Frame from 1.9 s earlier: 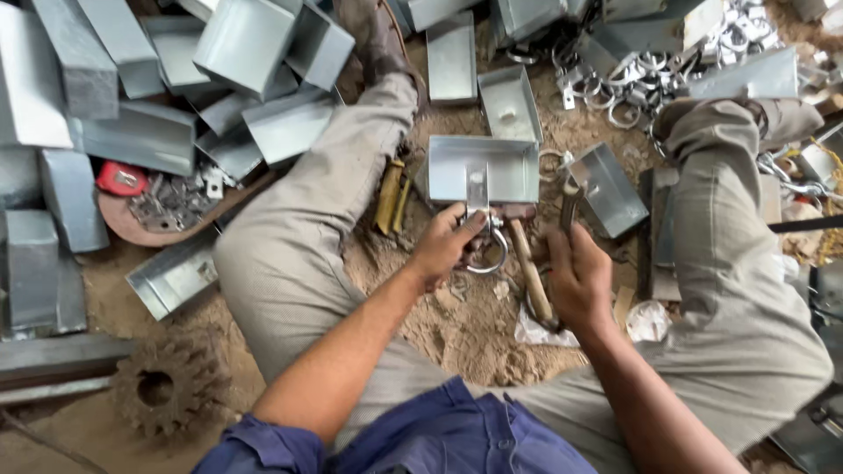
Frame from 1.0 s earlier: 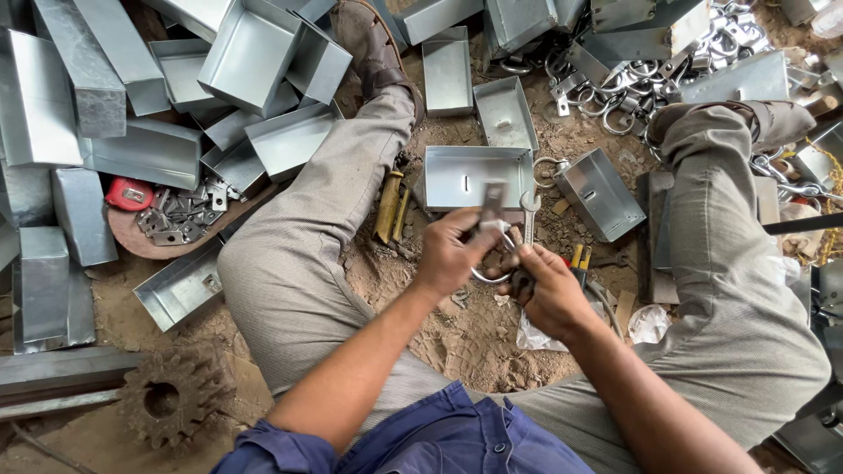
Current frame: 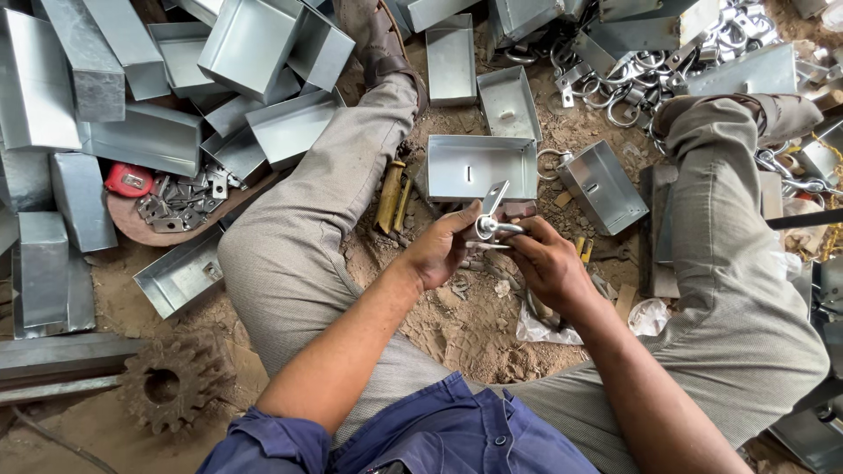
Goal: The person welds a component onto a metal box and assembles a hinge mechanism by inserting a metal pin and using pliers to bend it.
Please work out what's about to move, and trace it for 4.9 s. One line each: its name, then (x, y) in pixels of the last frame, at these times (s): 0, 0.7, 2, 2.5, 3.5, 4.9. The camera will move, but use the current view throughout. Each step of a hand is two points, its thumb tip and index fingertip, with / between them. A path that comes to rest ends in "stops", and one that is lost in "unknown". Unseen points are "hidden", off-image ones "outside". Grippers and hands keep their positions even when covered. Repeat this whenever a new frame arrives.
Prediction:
steel ring shackle with flat hinge plate: (487, 222) (499, 232) (463, 224) (462, 223) (456, 236) (484, 225)
open-ended steel wrench: (510, 229) (538, 215) (496, 230) (492, 234) (490, 247) (552, 212)
left hand: (472, 205)/(497, 222) (506, 220)/(509, 202) (445, 219)/(466, 193) (438, 218)/(469, 204) (456, 191)/(454, 238) (488, 234)/(491, 216)
right hand: (511, 254)/(505, 245) (534, 238)/(521, 249) (506, 250)/(496, 240) (502, 255)/(496, 240) (502, 261)/(500, 241) (529, 222)/(526, 213)

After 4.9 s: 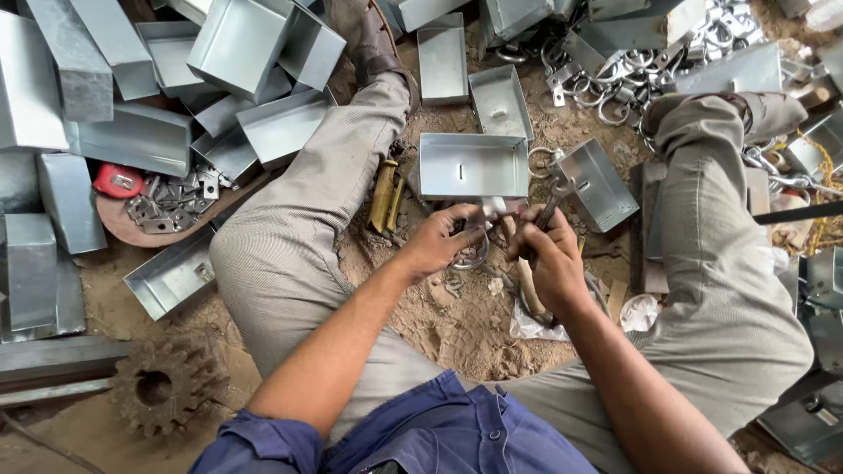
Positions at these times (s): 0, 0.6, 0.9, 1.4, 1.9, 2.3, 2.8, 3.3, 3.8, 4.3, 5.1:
steel ring shackle with flat hinge plate: (479, 228) (475, 224) (469, 227) (484, 221) (470, 243) (459, 229) (468, 234) (469, 225) (468, 233) (442, 173) (400, 118)
open-ended steel wrench: (547, 215) (521, 230) (498, 244) (530, 229) (516, 230) (530, 230) (547, 222) (546, 216) (525, 222) (465, 280) (456, 284)
open galvanized metal box with slot: (474, 166) (474, 166) (474, 166) (474, 166) (474, 166) (474, 166) (474, 166) (474, 166) (474, 166) (474, 166) (467, 144)
left hand: (483, 236)/(487, 218) (464, 240)/(475, 185) (465, 235)/(483, 204) (459, 210)/(488, 198) (455, 212)/(499, 231) (455, 209)/(451, 191) (450, 197)/(473, 217) (446, 177)/(454, 204) (436, 187)/(450, 211) (418, 136)/(422, 158) (360, 84)/(371, 120)
right hand: (524, 225)/(521, 216) (502, 256)/(509, 238) (483, 270)/(496, 264) (503, 258)/(507, 243) (494, 261)/(508, 253) (505, 260)/(518, 251) (522, 248)/(542, 245) (515, 240)/(533, 242) (499, 238)/(509, 238) (472, 299)/(481, 290) (478, 170)/(520, 160)

